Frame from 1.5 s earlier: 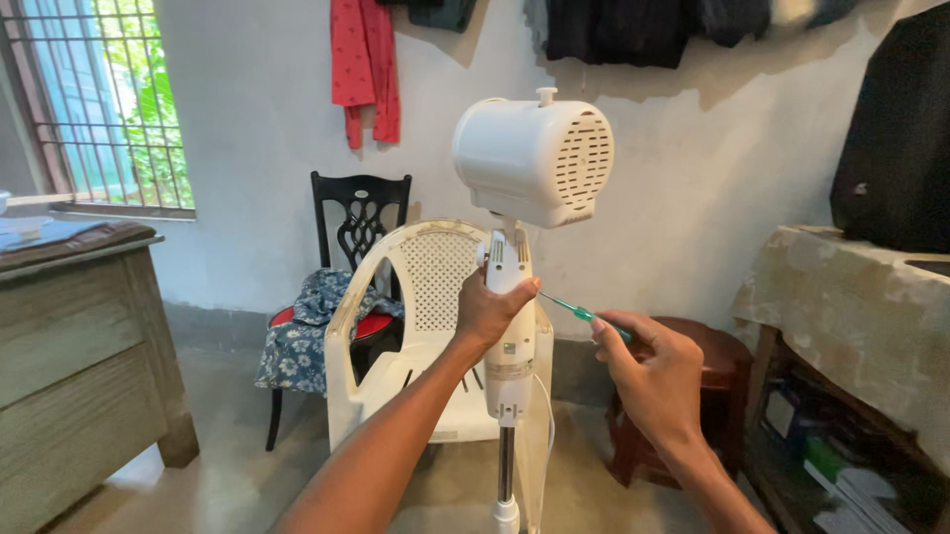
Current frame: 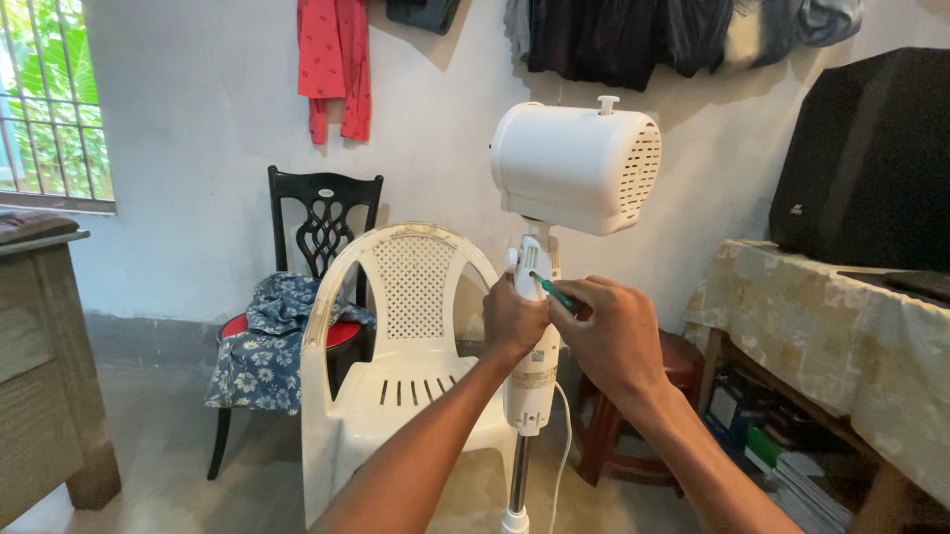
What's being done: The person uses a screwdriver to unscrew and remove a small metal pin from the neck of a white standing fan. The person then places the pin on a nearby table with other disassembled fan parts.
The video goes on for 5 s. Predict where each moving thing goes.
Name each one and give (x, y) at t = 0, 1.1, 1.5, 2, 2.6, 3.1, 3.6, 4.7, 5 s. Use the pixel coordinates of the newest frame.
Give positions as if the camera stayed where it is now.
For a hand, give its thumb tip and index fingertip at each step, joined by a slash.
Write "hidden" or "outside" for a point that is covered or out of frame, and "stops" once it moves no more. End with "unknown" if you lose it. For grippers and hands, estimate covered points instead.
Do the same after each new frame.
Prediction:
white standing fan: (534, 264) (533, 265) (536, 267) (534, 266) (535, 281) (535, 281) (535, 281) (529, 287) (531, 279)
green-handled screwdriver: (558, 294) (553, 289) (550, 300) (549, 290) (544, 304) (538, 299) (544, 297) (543, 307) (572, 320)
left hand: (556, 293)/(532, 283) (561, 295)/(533, 286) (557, 294)/(533, 282) (547, 299)/(533, 281) (538, 297)/(533, 290) (544, 309)/(537, 295) (544, 297)/(543, 293) (550, 310)/(505, 258) (554, 310)/(538, 295)
right hand: (554, 302)/(552, 282) (548, 297)/(550, 282) (544, 304)/(546, 295) (541, 294)/(552, 298) (531, 317)/(545, 298) (538, 315)/(552, 305) (531, 313)/(551, 300) (534, 311)/(542, 291) (564, 313)/(571, 312)

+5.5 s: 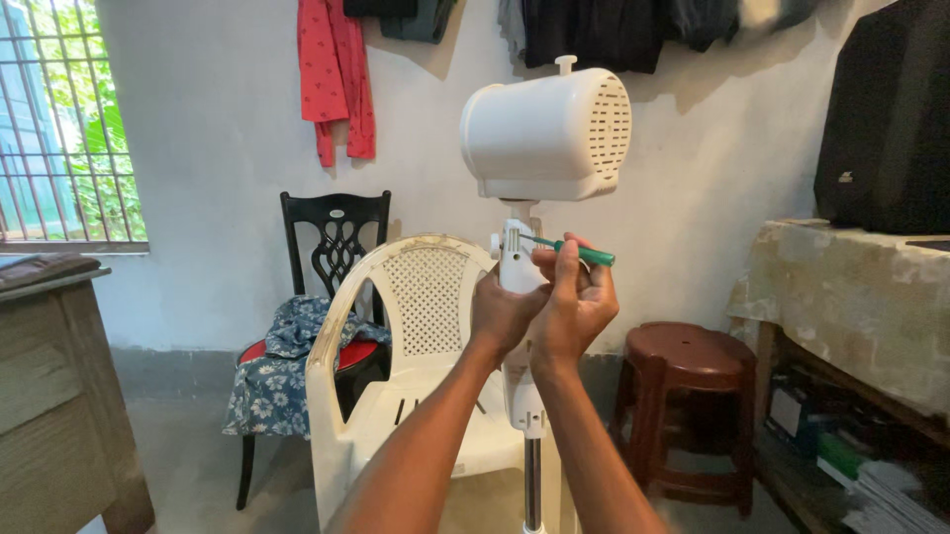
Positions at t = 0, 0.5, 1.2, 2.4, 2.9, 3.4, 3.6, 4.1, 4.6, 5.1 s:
white standing fan: (520, 260) (520, 254) (522, 260) (525, 262) (521, 273) (534, 285) stops
green-handled screwdriver: (576, 251) (555, 256) (543, 267) (538, 271) (530, 293) (516, 307) (517, 306) (525, 301) stops
left hand: (555, 283)/(537, 262) (553, 281)/(533, 273) (553, 292)/(531, 277) (554, 293)/(533, 284) (522, 299)/(478, 239) (522, 301)/(519, 293) (522, 305)/(517, 291) (522, 308)/(521, 292) (520, 305)/(529, 288) (524, 308)/(530, 287)
right hand: (572, 245)/(570, 236) (546, 257)/(543, 250) (534, 273)/(528, 260) (534, 281)/(527, 263) (516, 294)/(524, 278) (512, 319)/(518, 294) (511, 323)/(522, 299) (516, 312)/(545, 305) (525, 314)/(526, 297) (531, 320)/(533, 300)

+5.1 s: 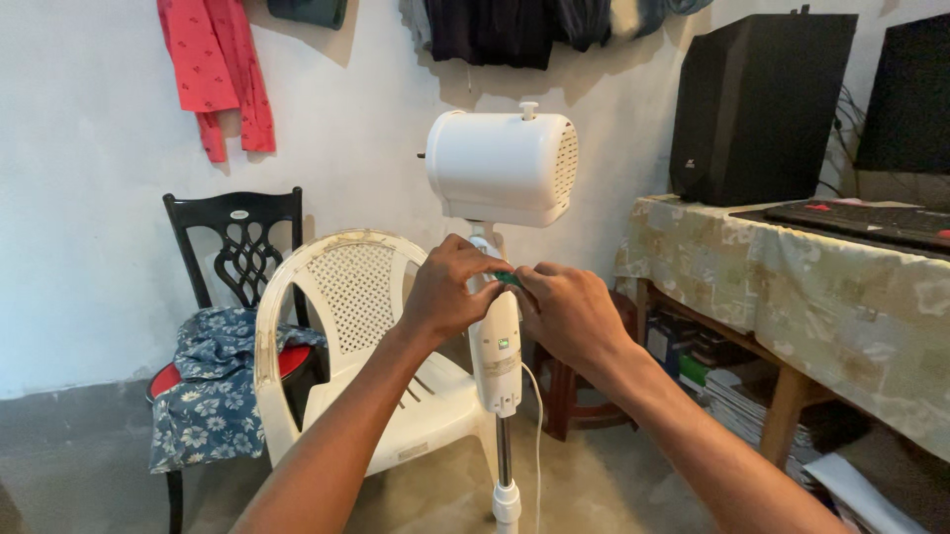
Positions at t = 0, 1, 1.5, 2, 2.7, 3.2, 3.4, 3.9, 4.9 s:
white standing fan: (488, 261) (488, 261) (494, 265) (480, 271) (484, 267) (492, 280) (532, 287) (814, 332) outside
green-handled screwdriver: (506, 277) (513, 274) (533, 278) (542, 283) (551, 285) (606, 280) (603, 262) (726, 305) outside
left hand: (505, 286)/(511, 267) (510, 287)/(518, 267) (523, 286)/(493, 221) (518, 300)/(485, 248) (520, 298)/(489, 251) (536, 309)/(510, 299) (580, 318)/(532, 282) (839, 428)/(794, 297) outside
right hand: (520, 295)/(517, 278) (518, 285)/(522, 267) (534, 290)/(537, 270) (545, 295)/(545, 281) (560, 303)/(568, 285) (623, 301)/(611, 296) (626, 279)/(617, 267) (851, 289)/(826, 284) outside

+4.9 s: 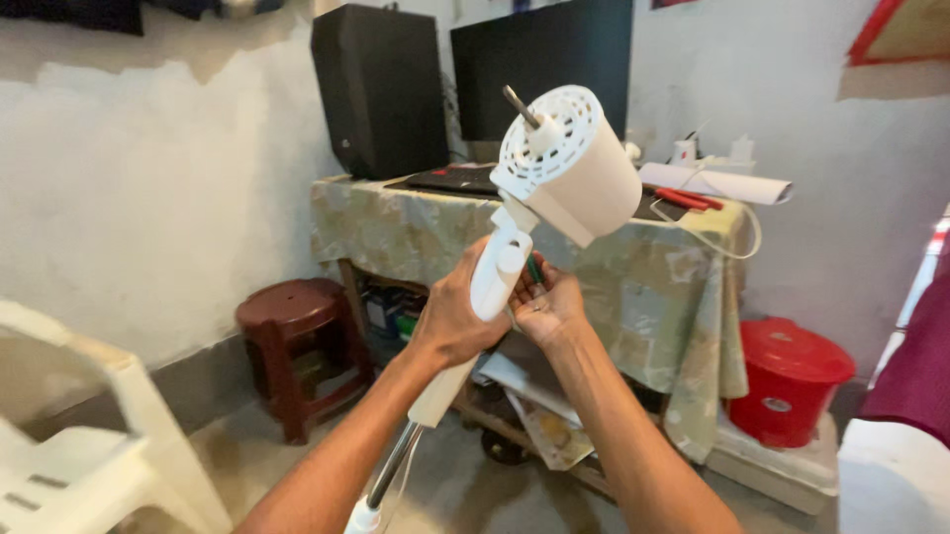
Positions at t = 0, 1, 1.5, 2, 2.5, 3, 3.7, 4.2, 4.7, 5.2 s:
white standing fan: (502, 264) (591, 298) (315, 240) outside outside stops
green-handled screwdriver: (534, 270) (463, 294) (425, 308) (242, 292) (196, 292) (171, 303) (202, 315) (180, 324) (202, 344) (203, 356)
small metal pin: (539, 310) (481, 341) (449, 358) (284, 342) (233, 349) (197, 362) (144, 354) (67, 351) (97, 350) (100, 358)
left hand: (507, 302)/(491, 230) (586, 353)/(567, 265) (339, 286)/(311, 226) (38, 332)/outside (126, 357)/(109, 331) (192, 372)/(190, 366) (137, 366)/(153, 366) (49, 365)/(85, 369) (56, 359)/(79, 361) (55, 363)/(78, 359)
right hand: (545, 264)/(535, 258) (563, 334)/(541, 323) (453, 309)/(432, 308) (291, 283)/(251, 290) (259, 276)/(205, 286) (239, 281)/(183, 293) (226, 309)/(227, 317) (178, 318)/(170, 321) (126, 351)/(121, 343) (128, 357)/(127, 350)

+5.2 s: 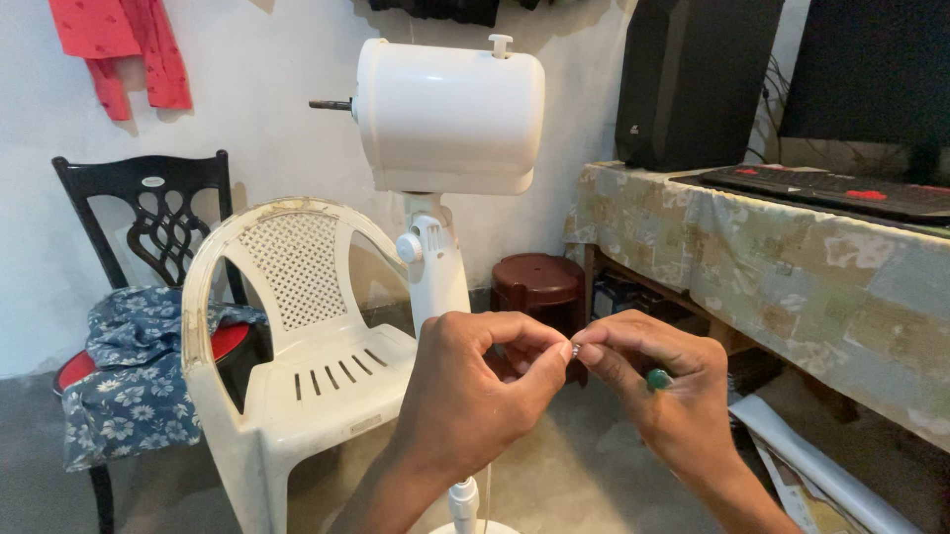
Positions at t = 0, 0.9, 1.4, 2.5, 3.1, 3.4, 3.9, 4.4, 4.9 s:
green-handled screwdriver: (658, 378) (650, 381) (617, 306) outside hidden hidden hidden hidden hidden
small metal pin: (574, 349) (574, 332) (540, 271) outside hidden hidden hidden hidden hidden
left hand: (565, 349)/(571, 348) (570, 341)/(569, 334) (538, 267)/(545, 275) outside unknown
right hand: (583, 352)/(577, 341) (583, 339)/(579, 327) (553, 276)/(548, 266) outside unknown

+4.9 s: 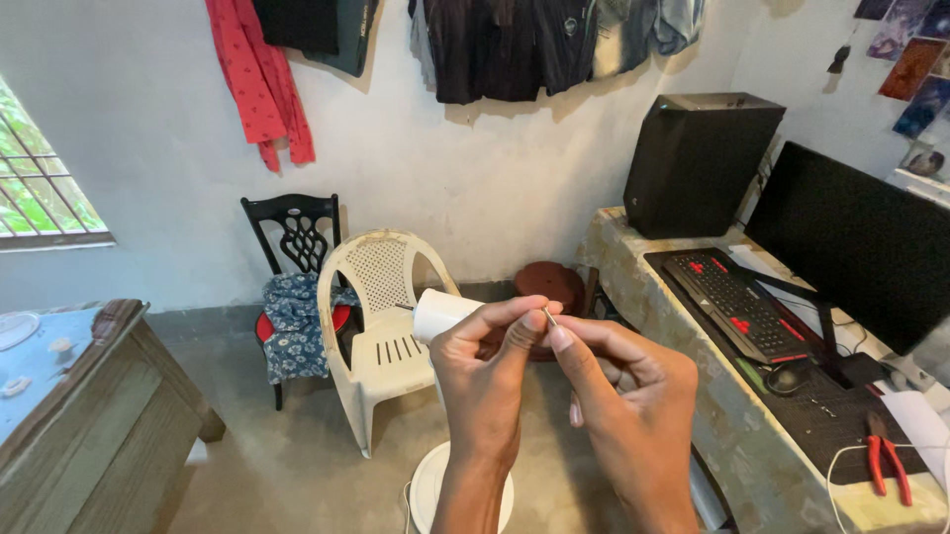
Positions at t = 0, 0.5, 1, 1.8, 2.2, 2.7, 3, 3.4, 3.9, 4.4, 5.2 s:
green-handled screwdriver: (555, 326) (558, 321) (554, 316) (515, 321) (518, 329) (517, 330) (529, 336) (592, 342) (591, 333) (634, 322) (619, 279)
small metal pin: (545, 310) (547, 302) (545, 299) (505, 305) (508, 314) (506, 318) (519, 324) (532, 329) (538, 327) (576, 323) (548, 247)
left hand: (537, 312)/(539, 300) (540, 311)/(541, 293) (536, 306)/(542, 289) (497, 314)/(500, 299) (498, 323)/(504, 307) (496, 328)/(505, 309) (512, 333)/(519, 314) (517, 335)/(525, 321) (525, 330)/(535, 313) (567, 326)/(568, 300) (528, 251)/(545, 242)
right hand: (559, 335)/(550, 319) (561, 338)/(557, 313) (562, 333)/(558, 309) (519, 326)/(507, 319) (522, 337)/(510, 325) (524, 344)/(513, 326) (537, 348)/(525, 331) (559, 343)/(549, 329) (550, 334)/(537, 322) (595, 331)/(574, 331) (625, 303)/(613, 262)

